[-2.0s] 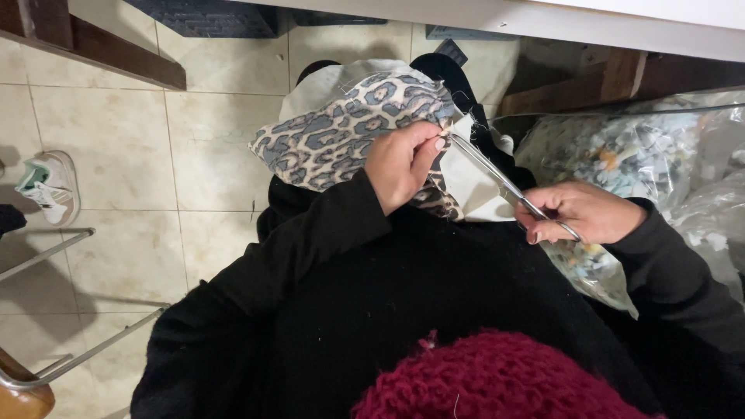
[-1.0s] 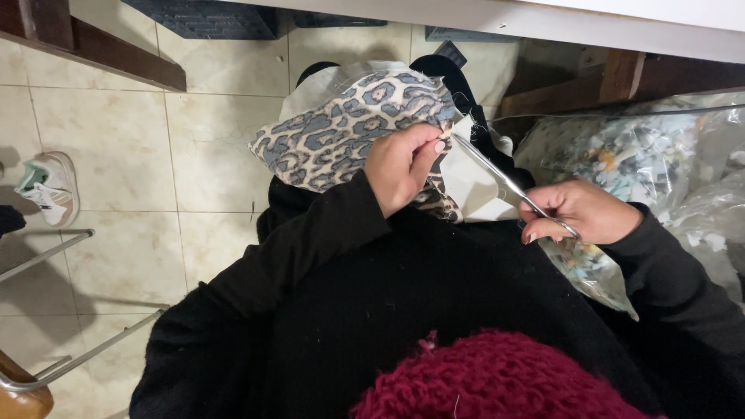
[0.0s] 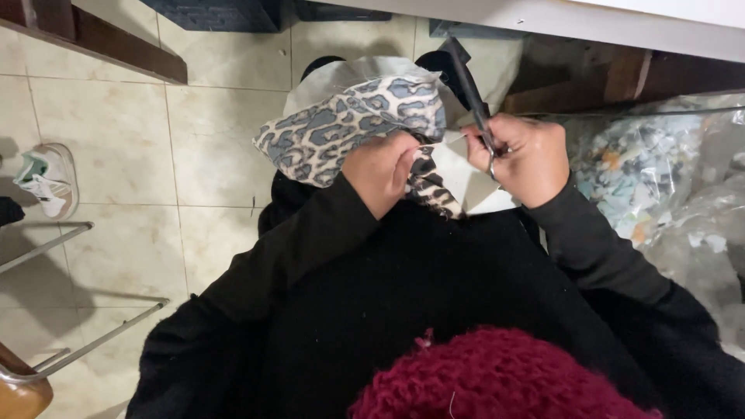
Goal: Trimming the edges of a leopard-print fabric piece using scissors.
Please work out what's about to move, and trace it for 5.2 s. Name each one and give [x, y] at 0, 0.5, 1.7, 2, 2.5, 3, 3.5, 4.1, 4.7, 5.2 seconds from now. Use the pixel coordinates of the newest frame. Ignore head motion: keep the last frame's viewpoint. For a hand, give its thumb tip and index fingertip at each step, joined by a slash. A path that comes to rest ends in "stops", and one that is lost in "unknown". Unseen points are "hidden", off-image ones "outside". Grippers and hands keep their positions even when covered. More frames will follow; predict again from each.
metal scissors: [477, 108] [449, 139] [462, 95] [460, 100] [491, 99] [494, 103] [487, 98] [501, 97] [508, 99] [492, 100]
leopard-print fabric piece with white lining: [372, 126] [372, 127] [388, 140] [389, 152] [396, 148] [395, 147] [391, 145] [388, 142] stops
left hand: [416, 151]/[414, 149] [452, 164]/[433, 145] [428, 141]/[403, 113] [414, 137]/[414, 126] [393, 105]/[397, 99] [379, 90]/[379, 79] [373, 84]/[380, 77] [371, 82]/[374, 59] [371, 74]/[385, 50] [372, 70]/[385, 46]
right hand: [468, 139]/[481, 136] [460, 167]/[466, 155] [452, 147]/[443, 141] [457, 162]/[449, 151] [479, 154]/[470, 142] [477, 153]/[474, 145] [474, 152]/[471, 139] [482, 148]/[478, 142] [487, 139]/[483, 136] [480, 153]/[474, 143]

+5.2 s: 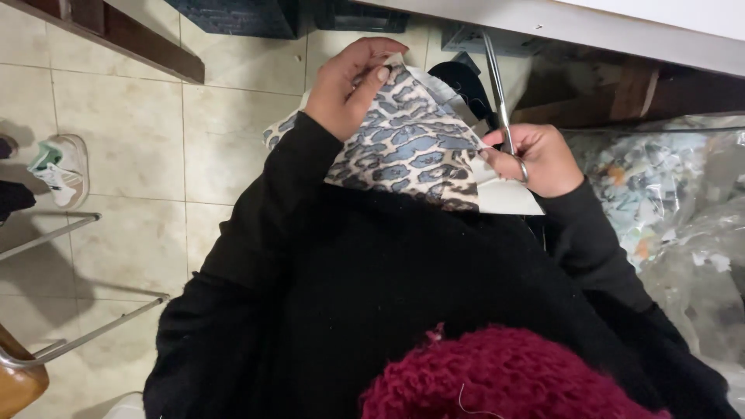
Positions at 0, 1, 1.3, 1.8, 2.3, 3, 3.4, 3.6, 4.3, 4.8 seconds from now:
metal scissors: [501, 107] [525, 114] [526, 181] [495, 182] [493, 181] [496, 181] [472, 110] [470, 112] [443, 135] [506, 114]
leopard-print fabric piece with white lining: [396, 140] [387, 121] [388, 118] [388, 120] [387, 120] [388, 118] [398, 125] [391, 126] [372, 140] [382, 130]
left hand: [386, 74]/[400, 51] [439, 137]/[441, 130] [429, 138]/[428, 129] [415, 141]/[423, 135] [415, 142]/[423, 135] [415, 147]/[422, 138] [417, 173]/[422, 159] [408, 180]/[413, 171] [432, 176]/[429, 168] [426, 151]/[430, 142]
right hand: [488, 158]/[482, 148] [499, 155]/[507, 153] [532, 239]/[520, 223] [510, 213]/[507, 226] [504, 208]/[497, 224] [503, 205]/[501, 225] [465, 153]/[479, 122] [453, 146]/[460, 137] [436, 163]/[451, 159] [488, 189]/[506, 176]

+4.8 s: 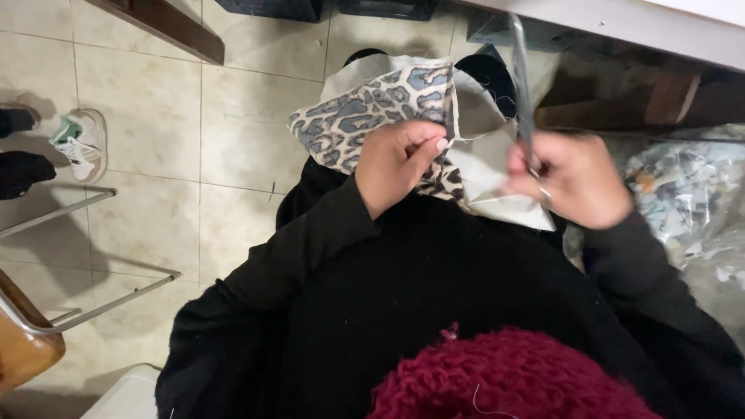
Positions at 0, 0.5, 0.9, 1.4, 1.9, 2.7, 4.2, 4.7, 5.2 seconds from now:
metal scissors: [524, 112] [513, 186] [511, 183] [514, 177] [460, 103] [442, 134] [510, 173] stops
leopard-print fabric piece with white lining: [396, 121] [383, 118] [378, 120] [376, 118] [381, 119] [377, 123] [376, 116] stops
left hand: [439, 145]/[444, 136] [442, 135]/[447, 131] [438, 136]/[443, 134] [436, 134]/[443, 131] [436, 149]/[437, 143] [436, 165]/[423, 145] [438, 129]/[444, 123] stops
right hand: [500, 187]/[519, 175] [533, 244]/[541, 232] [524, 239]/[534, 227] [527, 235]/[532, 222] [457, 146]/[465, 131] [447, 163]/[452, 150] [522, 230]/[531, 219] stops

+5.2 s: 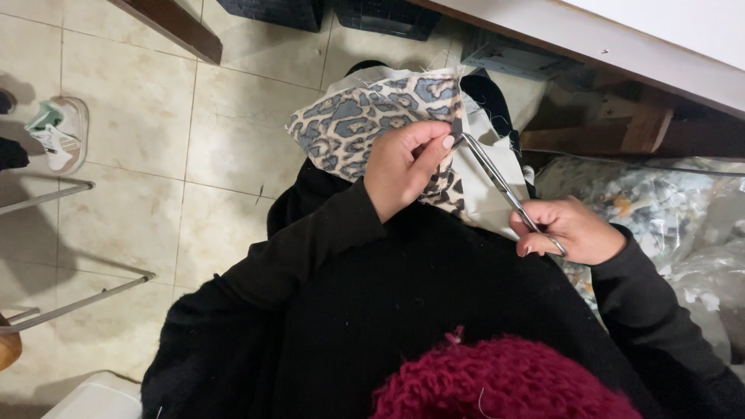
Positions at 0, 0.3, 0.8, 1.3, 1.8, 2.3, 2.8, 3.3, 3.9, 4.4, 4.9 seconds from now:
metal scissors: [509, 193] [513, 190] [485, 129] [496, 120] [479, 140] [525, 167] [502, 179] [506, 180] [514, 176] [473, 105] [477, 101]
leopard-print fabric piece with white lining: [391, 122] [390, 122] [396, 128] [398, 127] [397, 125] [383, 121] [365, 127] stops
left hand: [450, 141]/[458, 138] [448, 140]/[455, 140] [454, 155]/[457, 150] [439, 155]/[441, 146] [453, 150]/[453, 140] [446, 133]/[447, 134] [442, 121]/[444, 120] [444, 124]/[443, 125] [445, 127]/[445, 125] [441, 145]/[442, 139] [430, 147]/[430, 136]
right hand: [517, 249]/[522, 236] [517, 250]/[523, 231] [471, 161]/[481, 144] [481, 152]/[484, 140] [473, 162]/[485, 155] [527, 246]/[525, 212] [509, 237]/[518, 226] [511, 237]/[521, 222] [514, 235]/[525, 225] [461, 147]/[463, 129] [461, 148]/[464, 134]

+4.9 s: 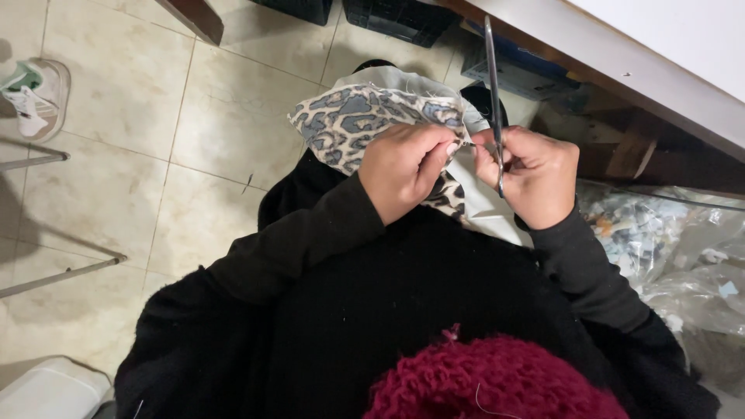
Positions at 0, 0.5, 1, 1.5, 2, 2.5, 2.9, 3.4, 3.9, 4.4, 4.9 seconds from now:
metal scissors: [496, 108] [502, 109] [510, 191] [507, 184] [506, 180] [508, 187] [508, 181] [509, 179] [498, 114] [505, 104] [496, 109]
left hand: [448, 148]/[450, 137] [457, 142]/[456, 136] [460, 112]/[456, 113] [462, 116]/[458, 114] [464, 114]/[460, 111] [463, 115]/[460, 113] [465, 118]/[462, 116] [465, 119]/[463, 112] [459, 146]/[461, 138] [448, 149]/[449, 140] [457, 148]/[456, 139]
right hand: [475, 153]/[479, 139] [482, 151]/[488, 139] [518, 261]/[526, 237] [509, 243]/[519, 229] [509, 238]/[516, 228] [512, 254]/[521, 234] [510, 241]/[519, 229] [510, 238]/[517, 229] [476, 159]/[488, 128] [478, 149]/[484, 136] [476, 152]/[484, 140]

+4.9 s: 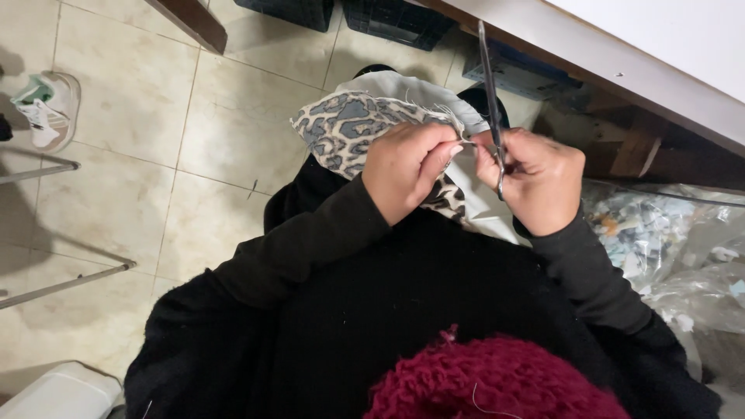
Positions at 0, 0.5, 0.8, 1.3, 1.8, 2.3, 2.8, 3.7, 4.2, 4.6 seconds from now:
metal scissors: [492, 111] [505, 189] [501, 187] [502, 186] [500, 184] [514, 177] [498, 108] [509, 111] [508, 186] [499, 185]
left hand: [454, 149]/[453, 140] [455, 118]/[451, 115] [454, 119]/[451, 117] [455, 118]/[452, 114] [453, 117]/[454, 111] [452, 119]/[454, 112] [456, 147]/[458, 137] [452, 148]/[458, 137] [455, 121]/[456, 114] [458, 119]/[458, 114]
right hand: [474, 154]/[482, 142] [510, 255]/[519, 236] [506, 244]/[516, 235] [505, 239]/[511, 234] [504, 238]/[508, 235] [511, 238]/[518, 233] [476, 148]/[483, 134] [484, 153]/[489, 138] [511, 254]/[517, 230] [501, 247]/[511, 232]

